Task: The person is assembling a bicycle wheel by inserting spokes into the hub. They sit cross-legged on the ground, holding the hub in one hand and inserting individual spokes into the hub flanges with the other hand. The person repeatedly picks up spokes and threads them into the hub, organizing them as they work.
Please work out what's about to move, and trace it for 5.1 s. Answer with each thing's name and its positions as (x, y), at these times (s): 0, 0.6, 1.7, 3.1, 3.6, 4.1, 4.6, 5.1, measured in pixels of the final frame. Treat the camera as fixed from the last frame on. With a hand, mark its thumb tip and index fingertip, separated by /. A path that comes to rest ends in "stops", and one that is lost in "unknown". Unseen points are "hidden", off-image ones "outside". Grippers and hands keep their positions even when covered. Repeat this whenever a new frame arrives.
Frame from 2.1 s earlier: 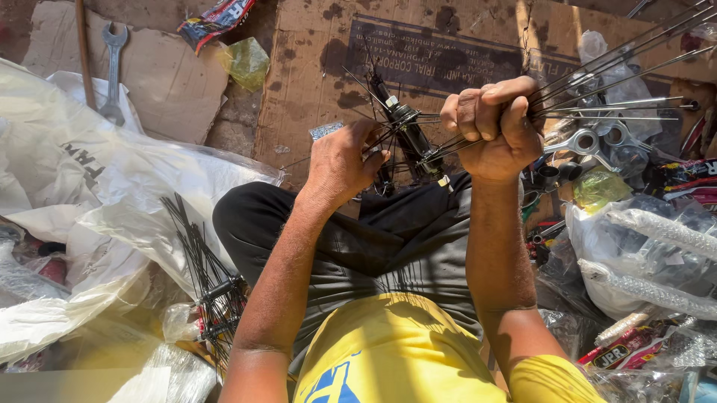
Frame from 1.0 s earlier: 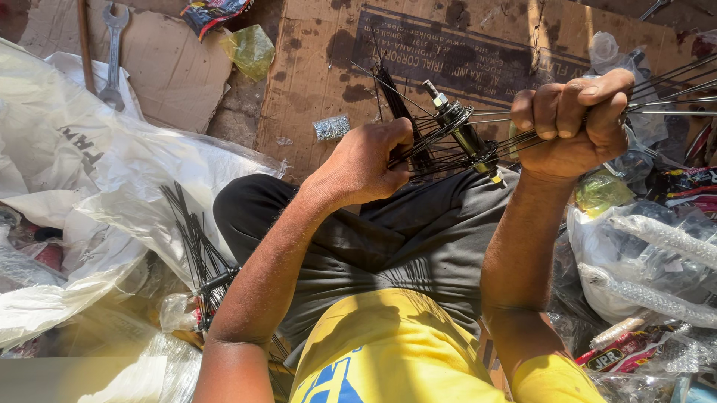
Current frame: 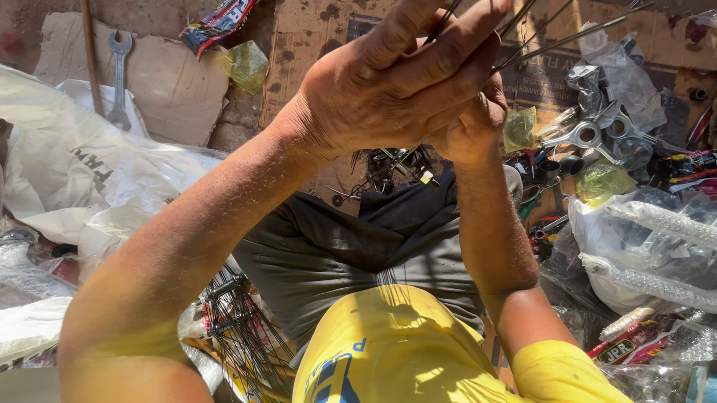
black bicycle hub laced with spokes: (406, 154) (392, 121) (365, 122) (333, 125) (332, 110) (332, 113) (340, 142) (349, 131)
left hand: (433, 79)/(459, 50) (390, 165)/(388, 139) (371, 130)/(349, 67) (326, 74)/(324, 59) (305, 74)/(306, 57) (323, 78)/(318, 65) (321, 67)/(337, 56) (288, 94)/(312, 82)
right hand: (458, 89)/(437, 55) (563, 48)/(502, 30) (347, 46)/(331, 39) (386, 96)/(380, 88) (337, 165)/(339, 137) (366, 150)/(363, 137) (362, 113)/(345, 109) (377, 138)/(383, 123)

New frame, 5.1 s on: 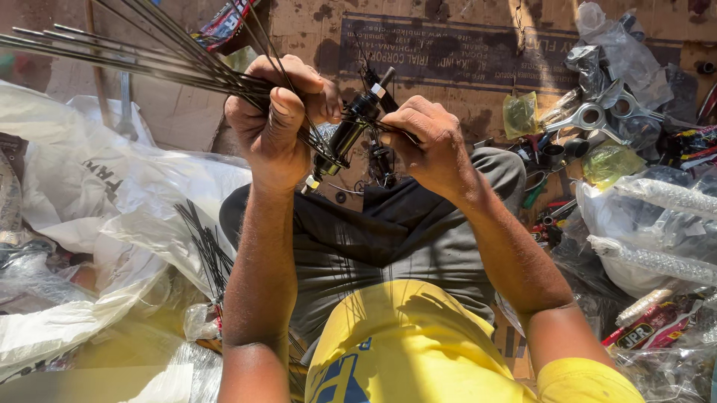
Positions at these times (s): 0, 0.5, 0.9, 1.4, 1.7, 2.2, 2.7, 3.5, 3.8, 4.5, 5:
black bicycle hub laced with spokes: (347, 132) (347, 132) (349, 142) (261, 175) (166, 234) (214, 296) (214, 274) (209, 244) stops
bare black bicycle hub: (382, 163) (382, 163) (382, 163) (382, 163) (382, 163) (382, 163) (382, 163) (382, 160) (383, 159) (332, 124) (339, 124)
bundle of black spokes: (401, 121) (401, 121) (401, 121) (401, 121) (401, 121) (401, 121) (401, 121) (401, 121) (401, 121) (401, 121) (395, 103)
left hand: (286, 97)/(310, 86) (332, 88)/(338, 72) (334, 79)/(342, 47) (230, 70)/(232, 71) unknown
right hand: (378, 139)/(384, 124) (438, 95)/(430, 80) (398, 103)/(412, 41) (326, 223)/(266, 177) (187, 352)/(171, 302) (216, 358)/(232, 348) (238, 358)/(249, 351) (366, 144)/(373, 127) (357, 130)/(365, 122) (380, 129)/(382, 118) (371, 110)/(374, 109)

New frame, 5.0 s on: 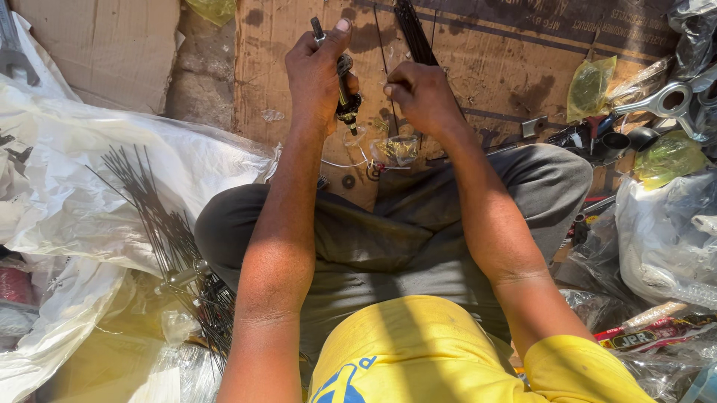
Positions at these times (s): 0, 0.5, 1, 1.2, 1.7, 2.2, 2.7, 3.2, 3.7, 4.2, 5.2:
bundle of black spokes: (419, 50) (427, 76) (420, 65) (422, 69) (417, 62) (433, 87) (433, 87) (425, 70) (434, 57) (471, 38) (503, 31)
small clear plastic wrapper strip: hidden (517, 29) (508, 14) stops
left hand: (342, 26)/(338, 54) (335, 28)/(327, 48) (339, 32)/(332, 60) (340, 33)/(332, 62) (351, 36)/(341, 61) (355, 38)/(344, 60) (357, 39)/(346, 61) stops
right hand: (394, 79)/(398, 78) (471, 39)/(478, 28) (419, 67)/(427, 61) (417, 82)/(421, 72) (417, 76)/(426, 74) (555, 40)/(557, 45) (531, 35)/(538, 33) (381, 80)/(414, 38) (436, 61)/(445, 50) (462, 28)/(461, 37) (483, 24)/(480, 15)

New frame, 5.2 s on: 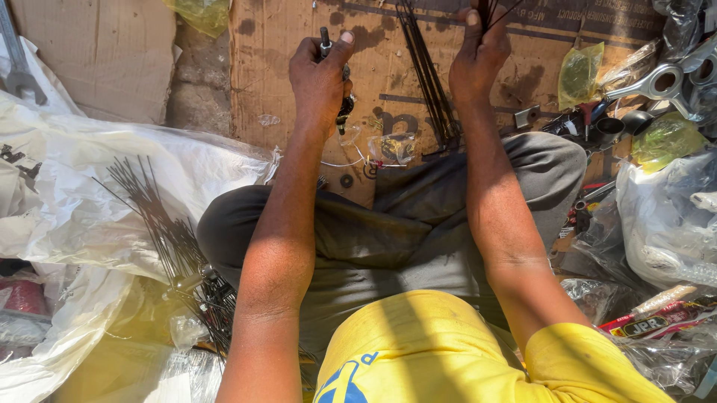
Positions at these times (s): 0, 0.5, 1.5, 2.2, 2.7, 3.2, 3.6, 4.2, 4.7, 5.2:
bare black bicycle hub: (341, 83) (344, 84) (348, 71) (363, 49) (367, 14) (429, 87) (430, 73) (391, 49) (376, 49) (385, 46)
bundle of black spokes: (485, 20) (471, 18) (412, 39) (443, 12) outside outside (700, 58) outside outside (583, 29)
left hand: (347, 37)/(336, 59) (350, 33)/(332, 51) (362, 44)/(351, 49) (385, 39)/(371, 35) (405, 10)/outside (467, 90)/(455, 49) (474, 82)/(459, 40) (436, 40)/(423, 14) (405, 36)/(398, 16) (424, 37)/(411, 12)
right hand: (467, 15)/(463, 7) (455, 20)/(451, 29) (391, 57)/(389, 59) (421, 42)/(413, 43) outside (569, 21)/(534, 25) (549, 53)/(536, 35) (510, 61)/(496, 68) outside (467, 45)/(469, 26)

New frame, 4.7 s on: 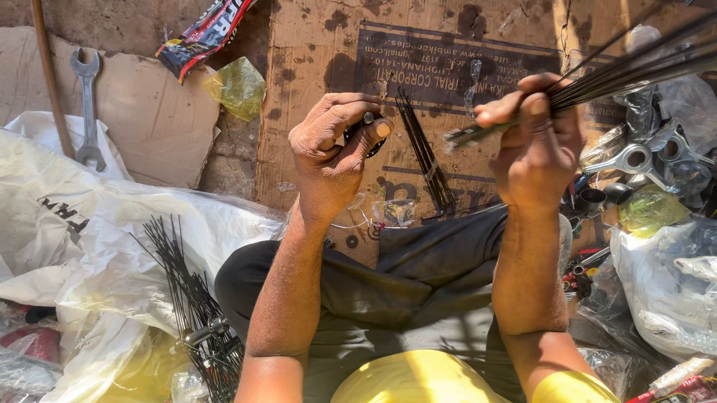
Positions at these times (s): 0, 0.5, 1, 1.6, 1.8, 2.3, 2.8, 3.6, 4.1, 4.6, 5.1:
bare black bicycle hub: (363, 132) (369, 130) (373, 131) (349, 120) (356, 125) (364, 125) (361, 124) (342, 123) (345, 126) (347, 145) (346, 146)
bundle of black spokes: (577, 92) (509, 119) (472, 122) (466, 113) (446, 130) (399, 140) (401, 143) (382, 143) (397, 140) (427, 134) (438, 134)
left hand: (385, 123)/(377, 111) (397, 124)/(386, 108) (403, 128)/(392, 112) (370, 108)/(363, 96) (380, 115)/(373, 101) (386, 117)/(379, 105) (384, 116)/(377, 106) (363, 110)/(350, 100) (375, 120)/(356, 110) (376, 136)/(359, 120) (379, 135)/(363, 120)
right hand: (520, 100)/(512, 94) (432, 129)/(433, 117) (408, 130)/(412, 120) (425, 124)/(422, 118) (410, 130)/(406, 126) (400, 139)/(400, 126) (402, 141)/(398, 125) (374, 137)/(380, 134) (388, 156)/(396, 156) (428, 142)/(427, 150) (410, 151)/(411, 149)

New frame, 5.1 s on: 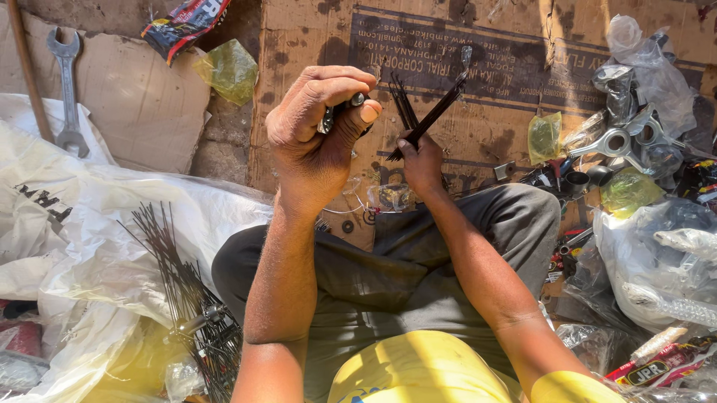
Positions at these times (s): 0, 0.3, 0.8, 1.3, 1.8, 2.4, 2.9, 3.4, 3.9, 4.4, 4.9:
bare black bicycle hub: (347, 114) (356, 113) (359, 113) (363, 117) (365, 120) (361, 113) (363, 118) (369, 110) (370, 112) (365, 116) (360, 120)
bundle of black spokes: (428, 120) (435, 104) (479, 116) (503, 152) (498, 156) (436, 147) (480, 143) (463, 146) (473, 132) (398, 126) (501, 128)
left hand: (381, 103)/(365, 87) (392, 104)/(379, 90) (393, 104)/(381, 91) (395, 110)/(386, 94) (397, 111)/(389, 97) (389, 105)/(383, 90) (389, 110)/(387, 93) (386, 102)/(387, 84) (388, 105)/(390, 85) (383, 104)/(389, 83) (372, 102)/(378, 93)
right hand: (401, 137)/(401, 136) (415, 126)/(411, 130) (440, 121)/(431, 119) (438, 128)/(426, 116) (426, 132)/(418, 118) (424, 136)/(419, 126) (420, 117)/(417, 115) (418, 126)/(420, 120) (412, 115)/(410, 112) (407, 126)/(410, 120) (426, 121)/(415, 114)

